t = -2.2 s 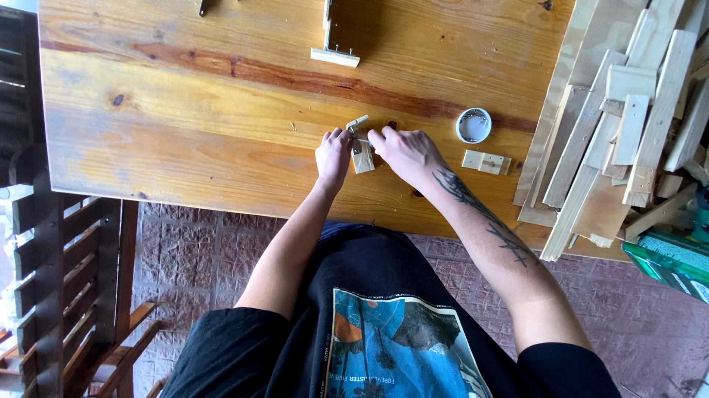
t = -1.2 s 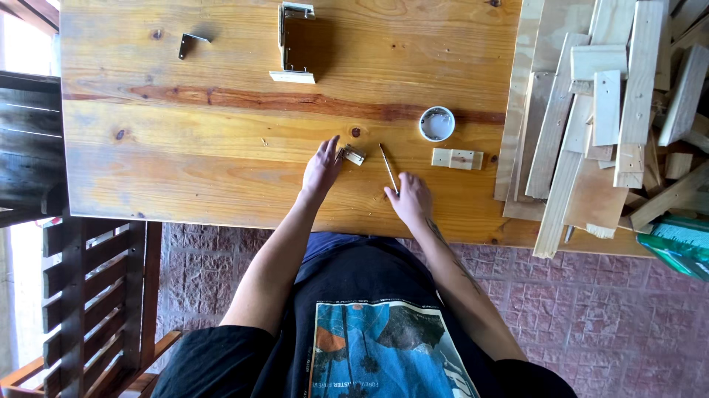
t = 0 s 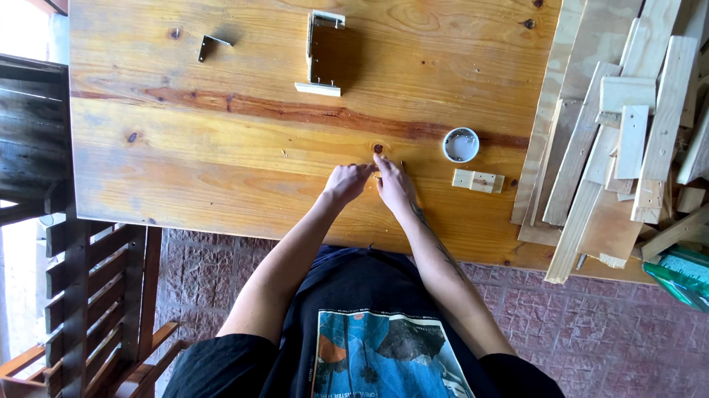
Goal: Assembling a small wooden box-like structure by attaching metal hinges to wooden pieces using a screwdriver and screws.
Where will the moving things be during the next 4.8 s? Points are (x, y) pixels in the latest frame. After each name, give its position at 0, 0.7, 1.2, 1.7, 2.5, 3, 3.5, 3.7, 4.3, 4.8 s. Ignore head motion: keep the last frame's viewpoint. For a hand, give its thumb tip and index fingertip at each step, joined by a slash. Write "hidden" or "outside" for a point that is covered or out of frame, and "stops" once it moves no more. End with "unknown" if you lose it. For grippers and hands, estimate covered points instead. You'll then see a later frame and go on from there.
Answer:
L-shaped wooden corner piece with bracket: (373, 167) (384, 28) (361, 19) (361, 15) (372, 22) stops
small short wooden block: (483, 182) (483, 182) (483, 182) (483, 182) (483, 182) (483, 177) (430, 171) (409, 168) (345, 159) (345, 159)
left hand: (364, 175)/(369, 171) (331, 41)/(331, 13) (327, 50)/outside (319, 39)/outside (354, 131)/(358, 127) (456, 204)/(467, 189) (398, 202)/(405, 177) (359, 189)/(360, 164) (251, 96)/(244, 79) (208, 61)/(212, 69)
right hand: (381, 181)/(375, 156) (399, 40)/(395, 30) (369, 32)/(369, 15) (366, 31)/(370, 11) (452, 199)/(460, 197) (486, 192)/(489, 168) (403, 203)/(405, 184) (366, 187)/(366, 169) (354, 174)/(358, 151) (358, 181)/(358, 170)

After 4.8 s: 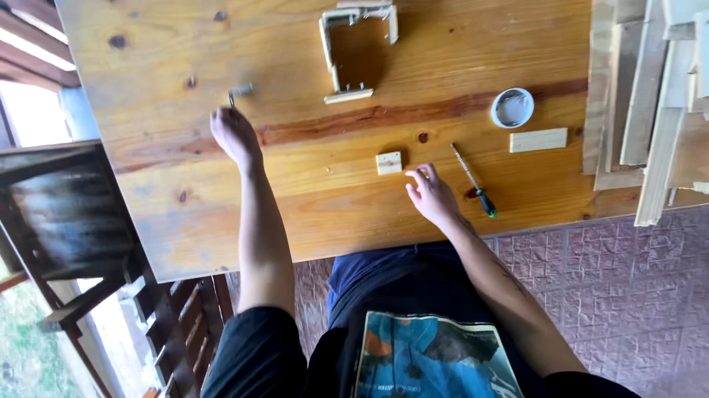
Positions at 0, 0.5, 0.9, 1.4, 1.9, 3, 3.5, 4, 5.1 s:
metal L-shaped bracket: (235, 94) (391, 163) (392, 160) (386, 158) stops
left hand: (230, 111)/(235, 117) (371, 171)/(374, 172) (377, 163)/(374, 160) (386, 168)/(371, 152) (389, 167)/(377, 155) (379, 165)/(374, 155) (394, 186)/(388, 169) (400, 183)/(388, 161) (384, 174)/(387, 160)
right hand: (410, 186)/(407, 175) (411, 167)/(405, 163) (404, 157)/(400, 156) (398, 158)/(395, 153) (400, 158)/(396, 154) (399, 160)/(394, 153) (396, 159)/(390, 153) (395, 160)/(389, 153) (518, 105)/(516, 100)

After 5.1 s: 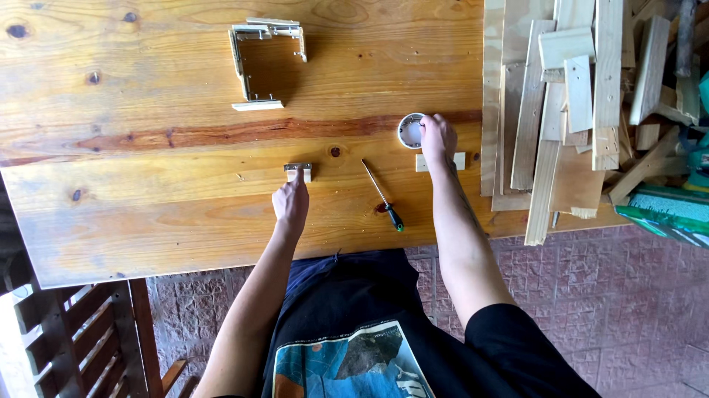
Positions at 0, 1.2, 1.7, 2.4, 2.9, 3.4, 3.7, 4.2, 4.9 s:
screwdriver with black and green handle: (383, 197) (383, 197) (383, 197) (383, 197) (383, 197) (376, 187) (384, 200) (351, 190) (347, 189)
right hand: (424, 129)/(422, 125) (323, 167)/(321, 163) (306, 168)/(304, 165) (304, 172)/(303, 171) (305, 171)/(305, 170) (348, 190)/(366, 176) (379, 212)/(387, 209) (344, 201)/(346, 191) (338, 200)/(341, 190)

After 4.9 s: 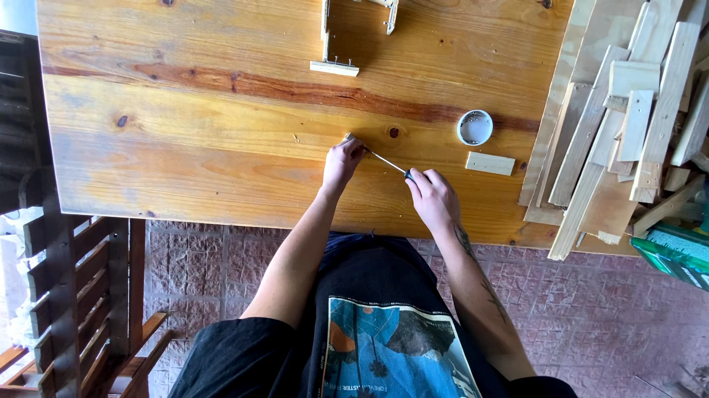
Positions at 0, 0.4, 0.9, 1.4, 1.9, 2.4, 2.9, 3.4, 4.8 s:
screwdriver with black and green handle: (402, 171) (392, 163) (384, 156) (378, 152) (378, 155) (376, 155) (382, 158) (390, 162) (430, 174)
metal L-shaped bracket: (350, 137) (349, 138) (349, 137) (349, 138) (349, 139) (349, 139) (349, 138) (350, 138) (360, 149)
left hand: (364, 150)/(364, 146) (364, 152)/(364, 147) (363, 151)/(363, 148) (363, 151)/(362, 148) (363, 153)/(362, 149) (364, 153)/(362, 150) (363, 152)/(362, 149) (363, 151)/(363, 148) (359, 183)/(366, 153)
right hand: (407, 180)/(411, 171) (395, 171)/(393, 159) (384, 164)/(382, 150) (384, 161)/(380, 150) (385, 165)/(381, 158) (380, 167)/(379, 156) (387, 169)/(389, 160) (394, 171)/(407, 168) (485, 126)/(484, 127)

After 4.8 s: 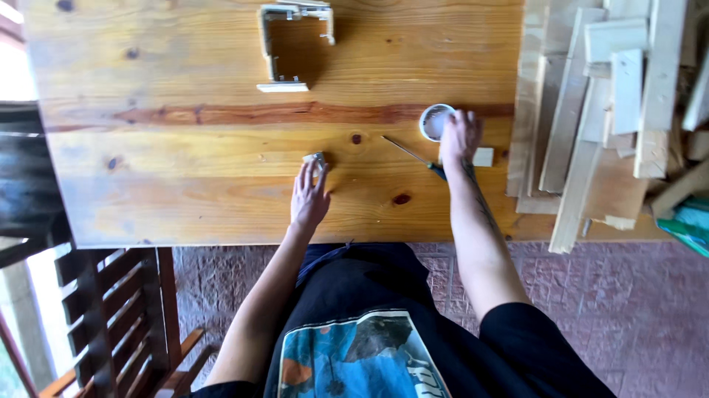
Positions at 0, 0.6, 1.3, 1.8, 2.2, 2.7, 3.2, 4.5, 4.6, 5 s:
left hand: (327, 194)/(327, 165) (323, 195)/(319, 166) (324, 193)/(322, 165) (323, 194)/(321, 166) (322, 193)/(322, 168) (315, 190)/(321, 171) (310, 192)/(319, 170) (316, 179)/(319, 173) (316, 179)/(318, 174) (314, 173)/(310, 160)
right hand: (449, 119)/(449, 121) (450, 116)/(449, 119) (455, 128)/(453, 122) (447, 128)/(447, 130) (400, 141)/(400, 139) (325, 162)/(325, 161) (323, 165)/(326, 165) (319, 164)/(318, 161) stops

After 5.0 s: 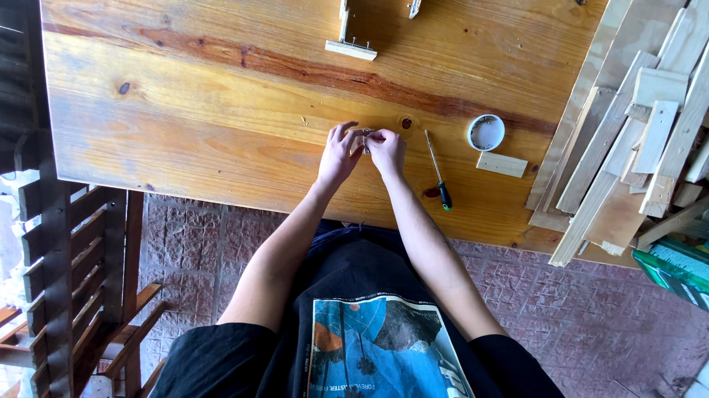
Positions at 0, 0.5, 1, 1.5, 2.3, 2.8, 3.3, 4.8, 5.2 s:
screwdriver with black and green handle: (439, 174) (439, 174) (434, 178) (413, 170) (410, 168) (410, 167) (394, 153) (385, 146) (385, 147)
right hand: (367, 138)/(367, 137) (382, 141)/(388, 133) (438, 193)/(448, 188) (414, 181)/(423, 173) (412, 181)/(421, 172) (413, 178)/(420, 171) (406, 170)/(402, 164) (399, 153)/(395, 152) (397, 159)/(392, 151)

